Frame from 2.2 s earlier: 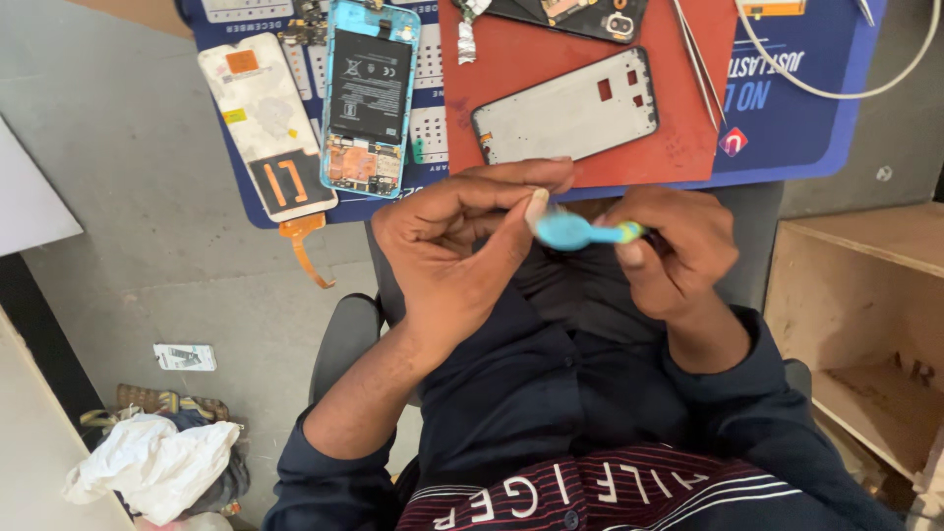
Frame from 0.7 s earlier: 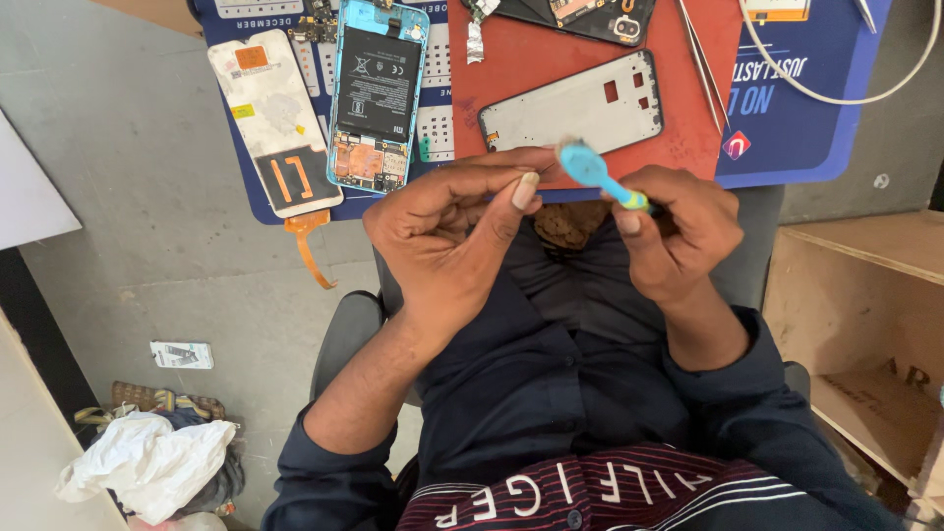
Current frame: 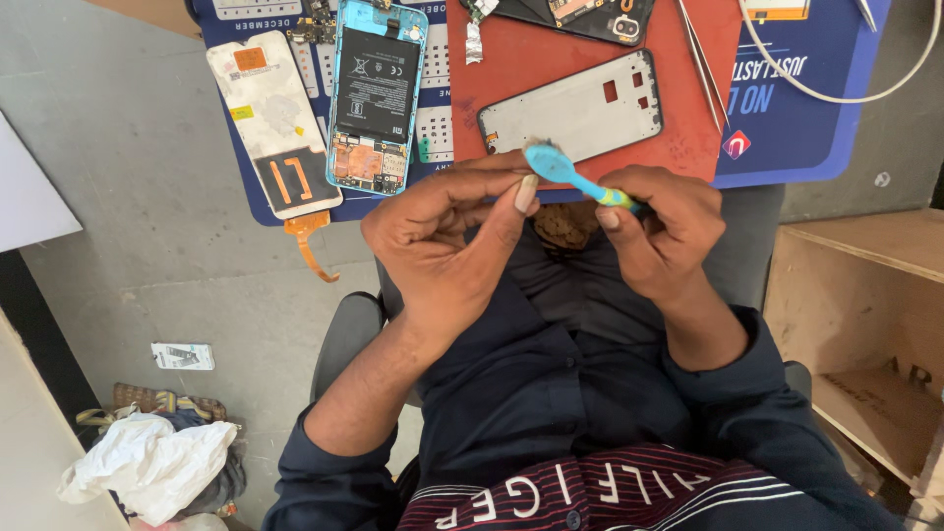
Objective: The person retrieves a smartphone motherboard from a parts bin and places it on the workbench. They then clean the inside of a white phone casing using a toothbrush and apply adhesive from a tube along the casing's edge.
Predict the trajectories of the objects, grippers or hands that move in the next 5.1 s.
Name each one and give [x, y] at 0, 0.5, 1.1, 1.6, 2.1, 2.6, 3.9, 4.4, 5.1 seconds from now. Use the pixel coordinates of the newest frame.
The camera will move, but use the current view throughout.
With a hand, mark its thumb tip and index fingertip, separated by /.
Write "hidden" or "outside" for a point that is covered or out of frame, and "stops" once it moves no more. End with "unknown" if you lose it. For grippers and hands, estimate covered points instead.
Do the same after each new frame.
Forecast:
blue and green toothbrush: [614, 198] [612, 202] [617, 195] [633, 191] [630, 191] [610, 203] [625, 199] [728, 121] [684, 87]
left hand: [518, 189]/[520, 175] [516, 188]/[518, 176] [513, 183]/[517, 171] [510, 178]/[522, 171] [512, 177]/[527, 168] [514, 181]/[520, 175] [519, 185]/[523, 183] [498, 139]/[496, 132] [487, 91]/[483, 86]
right hand: [600, 205]/[610, 184] [600, 206]/[614, 186] [598, 205]/[610, 185] [616, 197]/[623, 177] [613, 197]/[620, 176] [600, 210]/[609, 188] [604, 205]/[615, 182] [701, 133]/[702, 118] [677, 100]/[689, 100]

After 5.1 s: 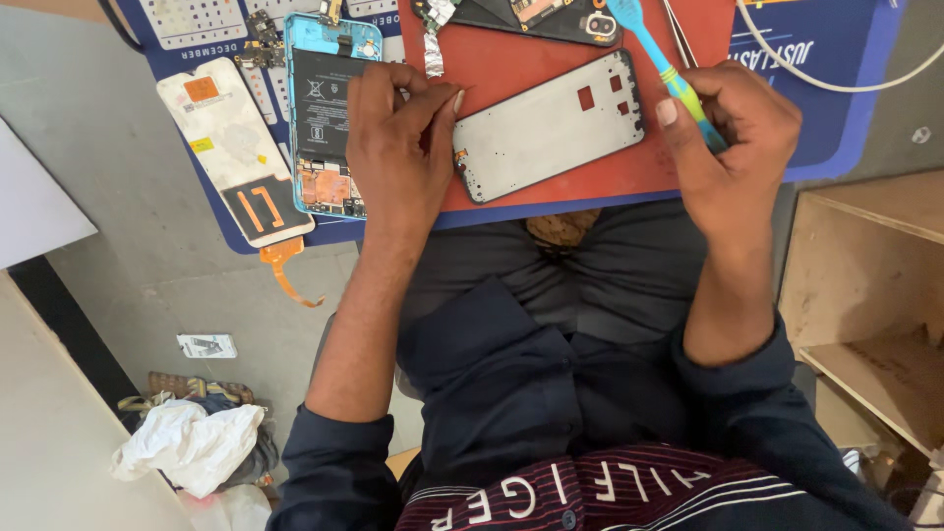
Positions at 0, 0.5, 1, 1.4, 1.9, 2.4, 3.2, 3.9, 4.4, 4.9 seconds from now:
blue and green toothbrush: [674, 81] [678, 72] [675, 119] [618, 160] [595, 169] [607, 179] [798, 43] outside outside outside
white phone casing with black rim: [549, 125] [549, 125] [556, 181] [490, 222] [492, 246] [501, 269] [512, 324] [511, 336] [514, 337] [518, 329]
left hand: [458, 97]/[454, 92] [496, 197]/[440, 111] [505, 237]/[473, 135] [484, 199]/[514, 115] [509, 212]/[542, 139] [517, 233]/[552, 164] [518, 299]/[590, 232] [514, 305]/[602, 245] [517, 318]/[604, 259] [524, 316]/[600, 249]
right hand: [666, 97]/[680, 95] [669, 89]/[682, 82] [672, 130]/[659, 122] [620, 168]/[615, 136] [643, 153]/[577, 145] [655, 161]/[589, 155] [805, 64]/[796, 22] [822, 25]/outside [828, 25]/outside [802, 40]/outside

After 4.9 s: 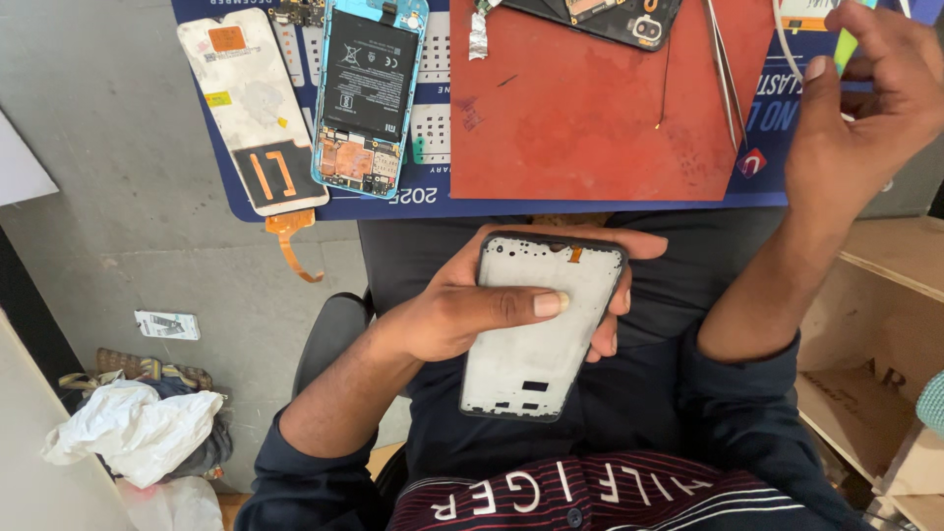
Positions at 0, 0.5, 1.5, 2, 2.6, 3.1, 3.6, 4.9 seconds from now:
blue and green toothbrush: [848, 35] [823, 37] [822, 15] stops
white phone casing with black rim: [540, 324] [541, 323] [562, 276] [546, 289] [517, 232] [459, 194] [454, 180] [443, 183]
red and white adhesive tube: hidden hidden hidden hidden hidden outside [468, 62] [453, 68]
left hand: [557, 310]/[630, 252] [559, 305]/[627, 234] [573, 296]/[597, 169] [567, 278]/[592, 159] [542, 201]/[556, 90] [450, 159]/[478, 45] [439, 153]/[435, 16] [411, 156]/[428, 35]
right hand: [815, 81]/[831, 28] [793, 101]/[805, 40] [587, 221]/[600, 219] [588, 205]/[598, 205] outside/[669, 2] outside [578, 84]/[566, 55] [578, 100]/[584, 75]

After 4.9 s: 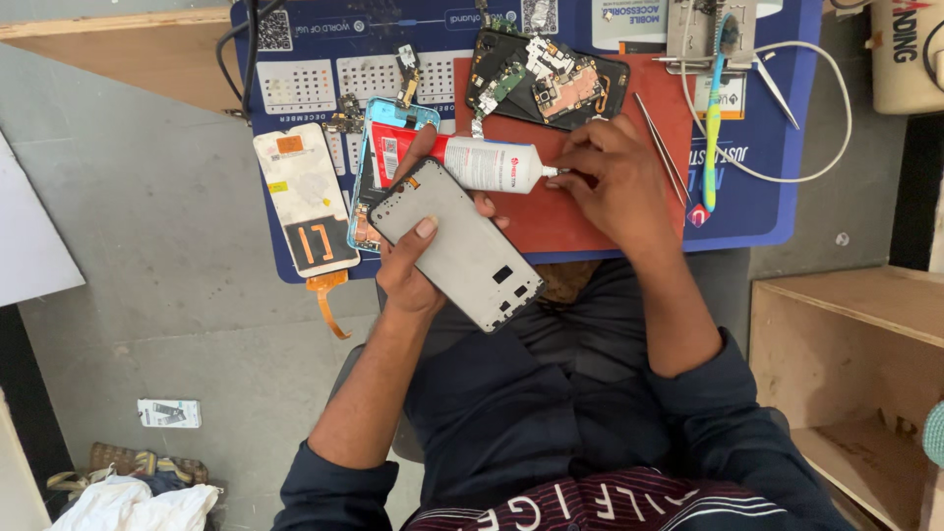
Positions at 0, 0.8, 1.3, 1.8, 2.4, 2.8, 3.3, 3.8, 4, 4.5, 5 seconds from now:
white phone casing with black rim: [454, 245] [500, 266] [509, 260] [519, 264] stops
red and white adhesive tube: [457, 162] [637, 101] [638, 277] [604, 293] [601, 294] [603, 295] [607, 296] [609, 295] [610, 293] [613, 291] [616, 289]
small white tube cap: [561, 173] [544, 143] stops
left hand: [431, 224]/[439, 141] [509, 263]/[498, 147] [530, 253]/[513, 188] [547, 257]/[527, 199] [547, 257]/[529, 199] [550, 258]/[530, 200] [547, 258]/[531, 201] stops
right hand: [554, 181]/[556, 162] [671, 159]/[659, 115] [579, 313]/[590, 224] [535, 312]/[555, 233] [532, 311]/[551, 236] [535, 312]/[554, 235] [536, 311]/[558, 235] [538, 308]/[560, 232] [540, 309]/[561, 231] [541, 307]/[563, 229] [544, 304]/[569, 225]

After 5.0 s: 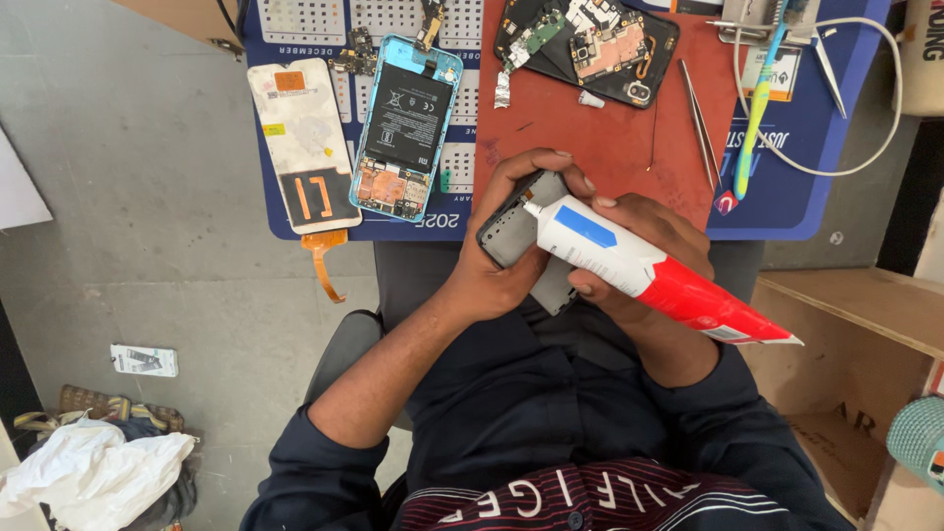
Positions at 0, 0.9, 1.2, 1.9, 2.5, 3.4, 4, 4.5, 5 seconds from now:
white phone casing with black rim: [540, 242] [540, 242] [539, 242] [461, 225] [479, 239] [486, 242] stops
red and white adhesive tube: [652, 274] [653, 274] [651, 274] [607, 138] [533, 174] stops
small white tube cap: [592, 99] [592, 99] [592, 99] [591, 100] [590, 100] [638, 201] [629, 203] [629, 206] [613, 200]
left hand: [560, 233]/[559, 171] [552, 235]/[559, 169] [555, 234]/[560, 169] [446, 217]/[436, 114] [496, 211]/[503, 134] [509, 207]/[518, 148] stops
right hand: [565, 283]/[598, 199] [567, 282]/[603, 200] [568, 282]/[602, 201] [590, 189]/[616, 114] [584, 129]/[599, 101] [639, 208]/[637, 191] [628, 211]/[626, 193] [625, 211]/[622, 194] [611, 202]/[609, 184]

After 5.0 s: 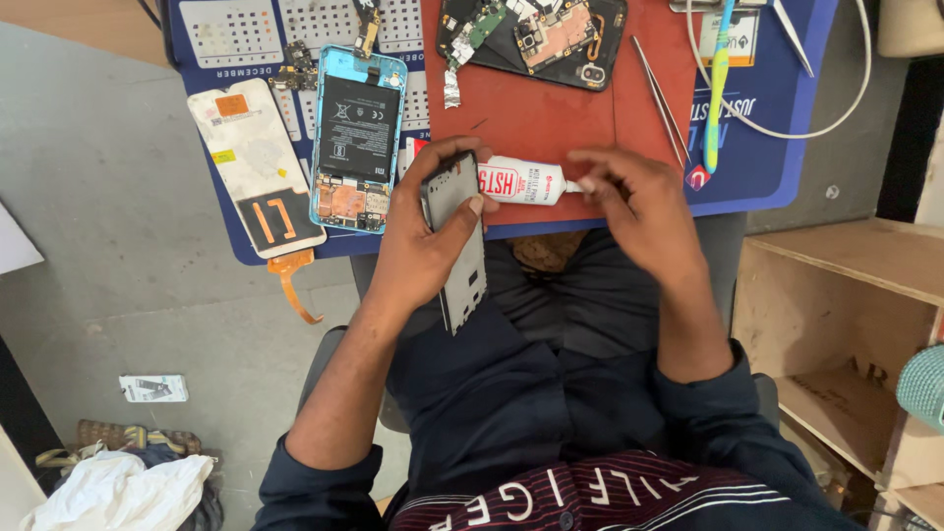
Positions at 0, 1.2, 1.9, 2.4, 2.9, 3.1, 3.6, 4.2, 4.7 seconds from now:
white phone casing with black rim: [456, 242] [453, 233] [483, 248] [489, 257] [491, 253] [491, 254] [494, 260] stops
tiny thin black strip: [479, 122] hidden [528, 195] [520, 205] [519, 207] [520, 207] [524, 211] [517, 218] [524, 214]
left hand: [474, 205]/[476, 147] [452, 185]/[454, 128] [490, 198]/[476, 175] [510, 226]/[510, 211] [506, 211]/[506, 205] [508, 212]/[510, 206] [507, 226]/[510, 211] [507, 232]/[510, 218] [512, 229]/[515, 212]
right hand: [583, 187]/[579, 169] [490, 122]/[490, 107] [540, 190]/[540, 177] [537, 196]/[556, 188] [538, 203]/[549, 184] [534, 212]/[539, 188] [536, 206]/[539, 192] [530, 215]/[534, 202] [528, 210]/[539, 197]

